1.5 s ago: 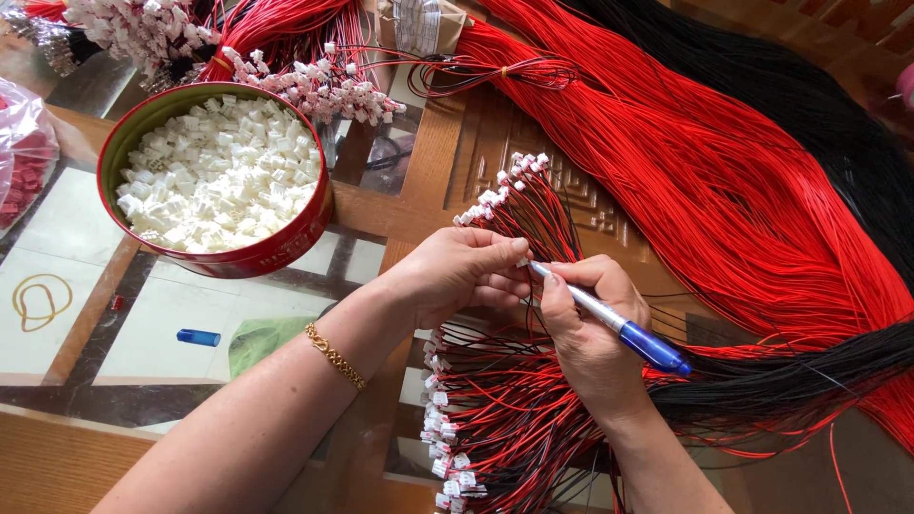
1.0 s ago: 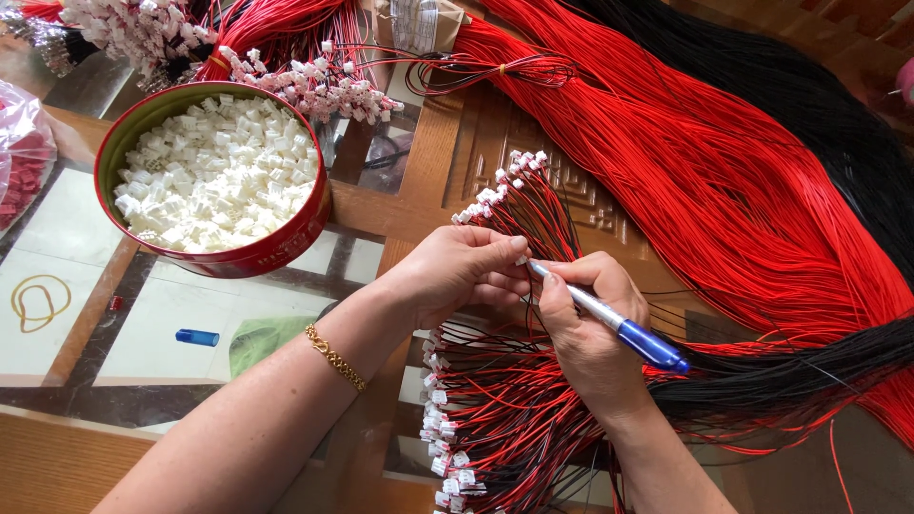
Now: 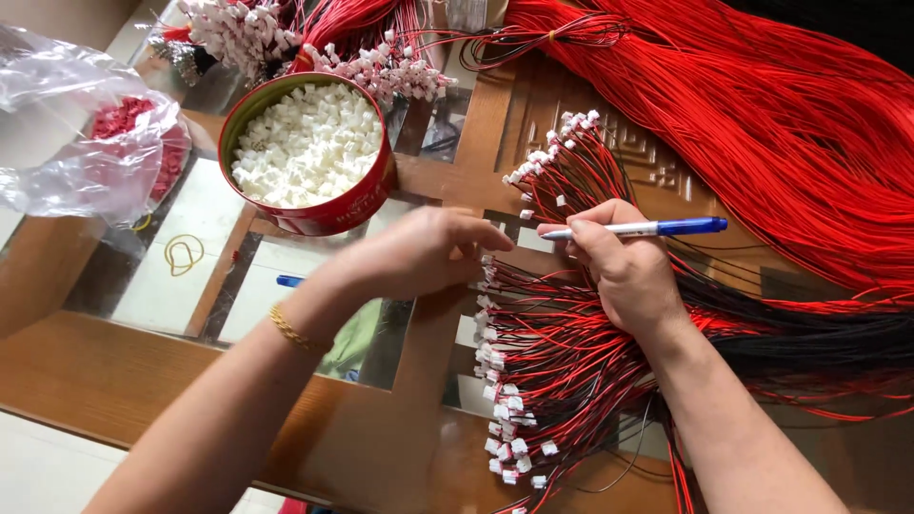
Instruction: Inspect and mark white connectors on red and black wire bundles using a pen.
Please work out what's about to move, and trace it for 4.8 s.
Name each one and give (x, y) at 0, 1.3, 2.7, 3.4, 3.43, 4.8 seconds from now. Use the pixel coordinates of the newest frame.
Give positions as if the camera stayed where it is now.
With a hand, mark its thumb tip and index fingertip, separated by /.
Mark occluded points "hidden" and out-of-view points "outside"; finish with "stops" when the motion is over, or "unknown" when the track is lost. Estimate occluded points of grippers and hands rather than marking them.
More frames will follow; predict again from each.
blue and white pen: (636, 230) (642, 166) (620, 188) (629, 166) (632, 165) (608, 194)
left hand: (478, 274)/(501, 254) (516, 161)/(520, 129) (517, 156)/(518, 142) (504, 160)/(528, 155) (503, 164)/(529, 156) (521, 161)/(530, 152)
right hand: (571, 223)/(568, 222) (592, 128)/(593, 135) (572, 158)/(572, 159) (588, 139)/(585, 139) (592, 140)/(587, 139) (550, 169)/(559, 171)

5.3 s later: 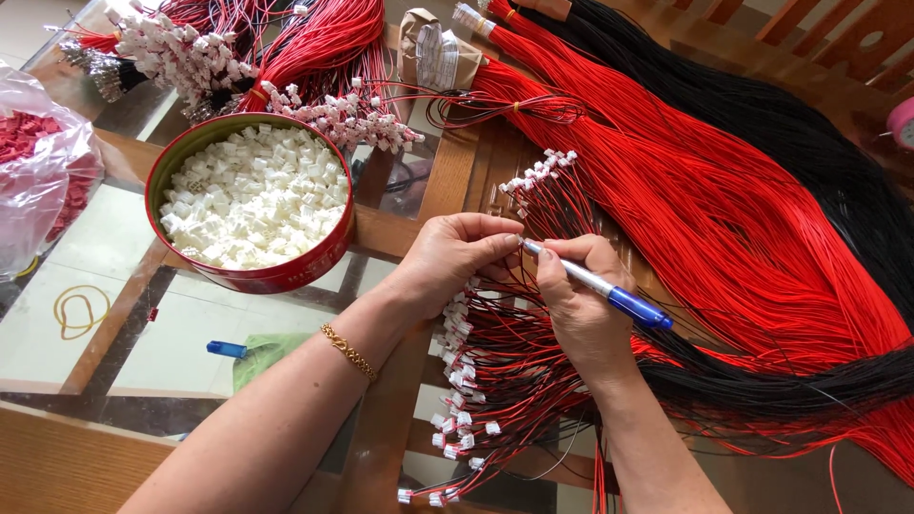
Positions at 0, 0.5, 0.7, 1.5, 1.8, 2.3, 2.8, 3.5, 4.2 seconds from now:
blue and white pen: (597, 284) (596, 285) (597, 284) (599, 279) (589, 285) (589, 285) (587, 284) (605, 287) (602, 264)
white connector with red and black wires: (520, 240) (521, 240) (521, 240) (506, 241) (512, 239) (516, 240) (516, 242) (514, 239) (530, 223)
left hand: (511, 241)/(515, 229) (513, 242)/(515, 231) (512, 242)/(514, 232) (499, 245)/(508, 227) (502, 244)/(508, 227) (508, 245)/(511, 229) (510, 245)/(514, 229) (507, 241)/(511, 227) (482, 278)/(511, 237)
right hand: (541, 256)/(546, 255) (540, 257)/(544, 255) (544, 253)/(545, 254) (549, 247)/(548, 245) (536, 255)/(538, 253) (531, 255)/(534, 254) (542, 256)/(543, 254) (550, 253)/(547, 252) (554, 241)/(554, 239)

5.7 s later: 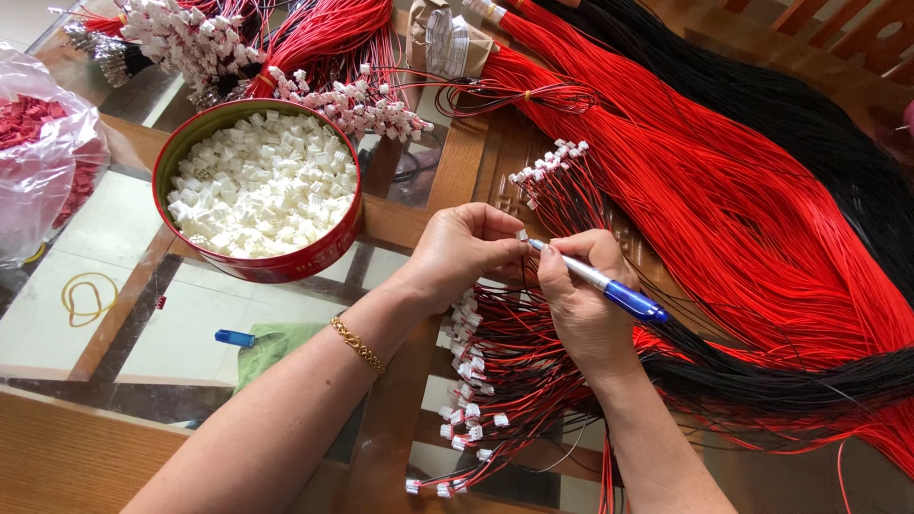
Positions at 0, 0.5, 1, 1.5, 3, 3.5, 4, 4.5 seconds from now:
blue and white pen: (597, 278) (597, 277) (612, 283) (588, 271) (613, 250) (631, 263) (603, 279) (600, 275)
white connector with red and black wires: (521, 234) (522, 236) (522, 232) (512, 223) (514, 216) stops
white connector with red and black wires: hidden hidden hidden hidden (478, 311) (499, 221) (515, 232) (517, 237)
left hand: (529, 247)/(518, 227) (528, 248)/(519, 229) (524, 244)/(514, 226) (492, 247)/(503, 246) (464, 321)/(495, 315) (513, 235)/(509, 212) (517, 243)/(517, 221) (518, 248)/(517, 226)
right hand: (550, 252)/(558, 253) (549, 251)/(556, 253) (553, 245)/(560, 255) (526, 250)/(531, 252) (566, 227)/(570, 224) (568, 226)/(573, 230) (545, 242)/(552, 241) (538, 254)/(546, 257)

